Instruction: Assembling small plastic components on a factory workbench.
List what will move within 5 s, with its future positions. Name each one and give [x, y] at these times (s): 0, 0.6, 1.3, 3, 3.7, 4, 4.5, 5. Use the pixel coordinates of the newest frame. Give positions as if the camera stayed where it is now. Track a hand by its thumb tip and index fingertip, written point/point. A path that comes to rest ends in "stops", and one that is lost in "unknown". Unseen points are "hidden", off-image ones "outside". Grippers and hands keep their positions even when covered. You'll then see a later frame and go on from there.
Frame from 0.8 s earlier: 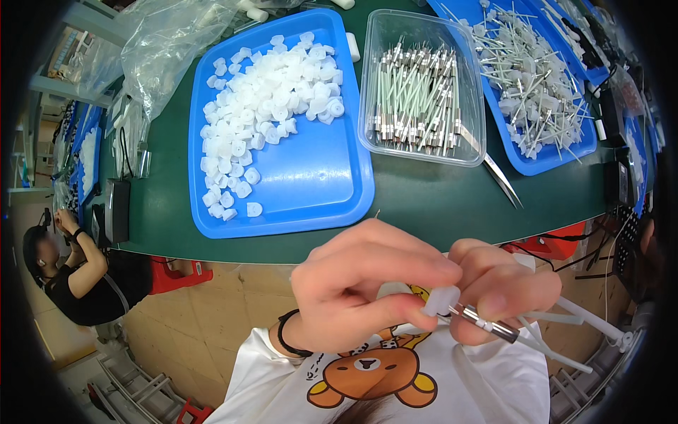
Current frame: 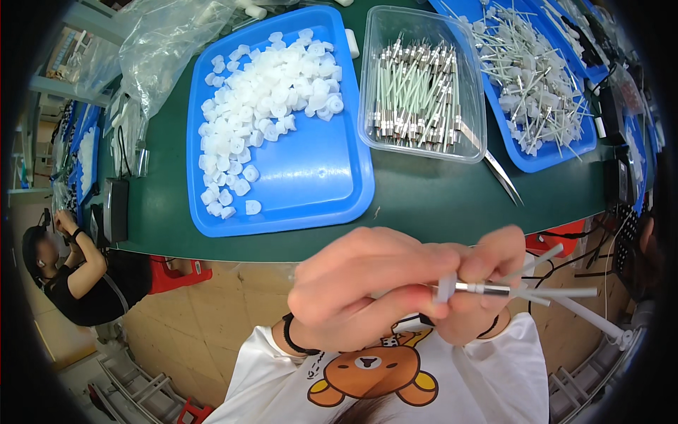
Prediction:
translucent white plastic cap: [446, 287] [439, 271] [442, 241] hidden hidden hidden hidden hidden
pale green stem with metal tip: [517, 291] [504, 270] [474, 201] hidden hidden hidden hidden hidden
translucent white plastic cap: hidden hidden hidden hidden [272, 132] [272, 136] [352, 216] [430, 285]
bunch of pale green stems with metal tips: [523, 276] [529, 263] [484, 219] [609, 117] [508, 224] [515, 212] [525, 238] [550, 299]
left hand: [433, 295]/[432, 258] [432, 293]/[421, 242] [426, 268]/[423, 219] [314, 200]/[318, 186] [280, 138]/[271, 135] [269, 142]/[264, 140] [338, 216]/[334, 195] [406, 297]/[420, 251]
right hand: [441, 304]/[461, 264] [435, 289]/[453, 266] [479, 212]/[445, 222] [601, 109]/[594, 139] [501, 223]/[479, 267] [509, 214]/[483, 261] [511, 251]/[485, 253] [498, 303]/[513, 294]

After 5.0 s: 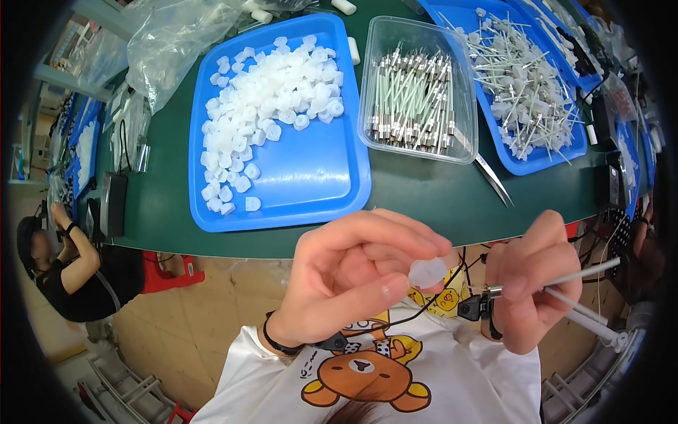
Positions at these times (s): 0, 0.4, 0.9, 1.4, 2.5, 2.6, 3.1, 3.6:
translucent white plastic cap: [427, 272] [438, 275] [433, 286] [445, 304] [440, 303] [436, 303] stops
bunch of pale green stems with metal tips: [542, 286] [536, 298] [531, 321] [512, 342] [504, 347] [498, 350] [500, 344] [495, 342]
left hand: [405, 284]/[417, 241] [427, 307]/[426, 251] [436, 310]/[400, 272] [441, 313]/[406, 305] [440, 310]/[388, 301] [439, 310]/[385, 299] [440, 307]/[388, 297] [447, 304]/[395, 305]
right hand: [492, 293]/[507, 281] [488, 298]/[509, 285] [479, 330]/[502, 309] [463, 328]/[496, 327] [453, 323]/[481, 328] [447, 322]/[477, 332] [448, 322]/[477, 323] [449, 321]/[474, 318]

